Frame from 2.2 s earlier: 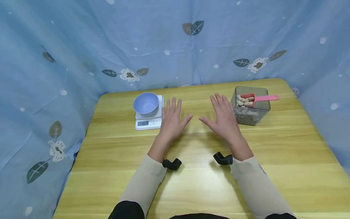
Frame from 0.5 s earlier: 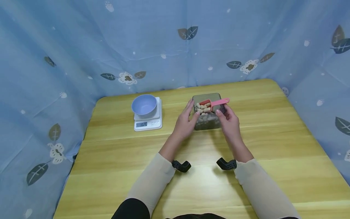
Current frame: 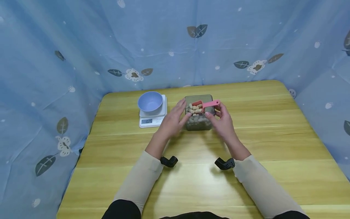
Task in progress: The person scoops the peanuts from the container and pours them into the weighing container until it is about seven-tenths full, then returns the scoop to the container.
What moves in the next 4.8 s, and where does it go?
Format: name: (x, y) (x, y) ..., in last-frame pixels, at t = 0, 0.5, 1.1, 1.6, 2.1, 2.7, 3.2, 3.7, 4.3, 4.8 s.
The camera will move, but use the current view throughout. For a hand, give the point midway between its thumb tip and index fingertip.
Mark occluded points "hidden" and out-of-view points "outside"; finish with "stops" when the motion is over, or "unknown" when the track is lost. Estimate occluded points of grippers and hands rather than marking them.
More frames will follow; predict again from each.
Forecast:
pink plastic scoop: (202, 105) (202, 106) (206, 105) (206, 105) (206, 104) (199, 97) (167, 95) (162, 98) (166, 96) (197, 94)
left hand: (187, 107) (188, 108) (188, 109) (188, 108) (163, 101) (141, 104) stops
right hand: (210, 105) (204, 108) (207, 107) (209, 106) (210, 104) (202, 98) (168, 96) (163, 100) (167, 98) (199, 94)

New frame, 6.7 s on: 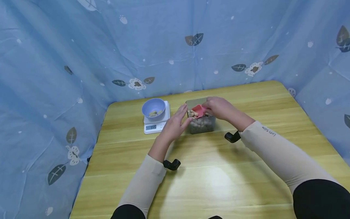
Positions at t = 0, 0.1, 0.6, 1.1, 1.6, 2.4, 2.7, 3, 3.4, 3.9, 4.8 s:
pink plastic scoop: (201, 111) (201, 110) (201, 108) (201, 109) (200, 109) (199, 108) (200, 108) (201, 107) (201, 106) (202, 107) (208, 101)
right hand: (203, 112) (204, 112) (203, 106) (203, 110) (201, 110) (201, 109) (201, 110) (202, 106) (202, 105) (203, 106) (211, 100)

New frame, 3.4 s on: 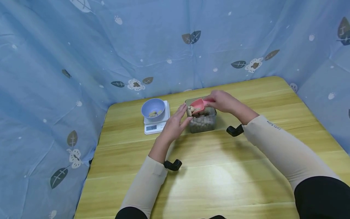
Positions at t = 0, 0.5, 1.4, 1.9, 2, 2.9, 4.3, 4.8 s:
pink plastic scoop: (201, 105) (202, 106) (207, 100) (200, 97) (197, 96) (164, 102) (203, 100) (203, 109)
right hand: (202, 104) (202, 105) (210, 99) (204, 97) (199, 96) (165, 101) (205, 100) (207, 109)

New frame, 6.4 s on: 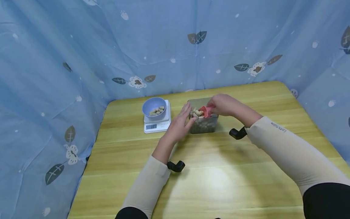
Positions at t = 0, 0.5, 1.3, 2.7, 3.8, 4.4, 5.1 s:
pink plastic scoop: (207, 111) (209, 110) (212, 105) (208, 100) (166, 100) (162, 102) (177, 94)
left hand: (192, 110) (192, 111) (193, 110) (143, 109) stops
right hand: (207, 112) (210, 110) (215, 105) (210, 100) (168, 99) (164, 102) (179, 94)

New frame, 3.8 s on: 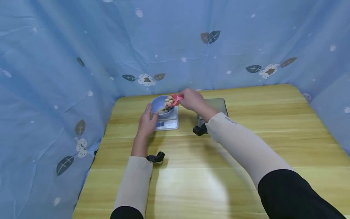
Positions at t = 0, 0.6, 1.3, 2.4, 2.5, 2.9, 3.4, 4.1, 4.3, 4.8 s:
pink plastic scoop: (176, 99) (172, 101) (188, 93) (216, 111) (216, 111) (216, 111) (215, 112) (211, 112) (214, 110) (220, 107)
left hand: (152, 107) (153, 106) (153, 106) (155, 105) (159, 105) (183, 108) (199, 110) stops
right hand: (177, 98) (173, 100) (190, 93) (220, 110) (220, 110) (220, 110) (220, 111) (214, 113) (215, 112) (222, 107)

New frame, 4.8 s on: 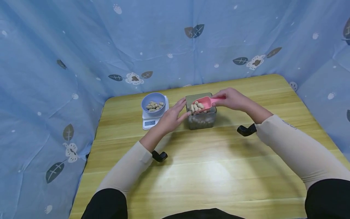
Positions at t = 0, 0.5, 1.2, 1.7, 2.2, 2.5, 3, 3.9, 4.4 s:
pink plastic scoop: (208, 102) (208, 102) (206, 96) (181, 90) (169, 96) (166, 97) (166, 96) (195, 91) (204, 102)
right hand: (210, 102) (210, 102) (208, 96) (184, 89) (170, 96) (167, 99) (167, 97) (198, 91) (207, 101)

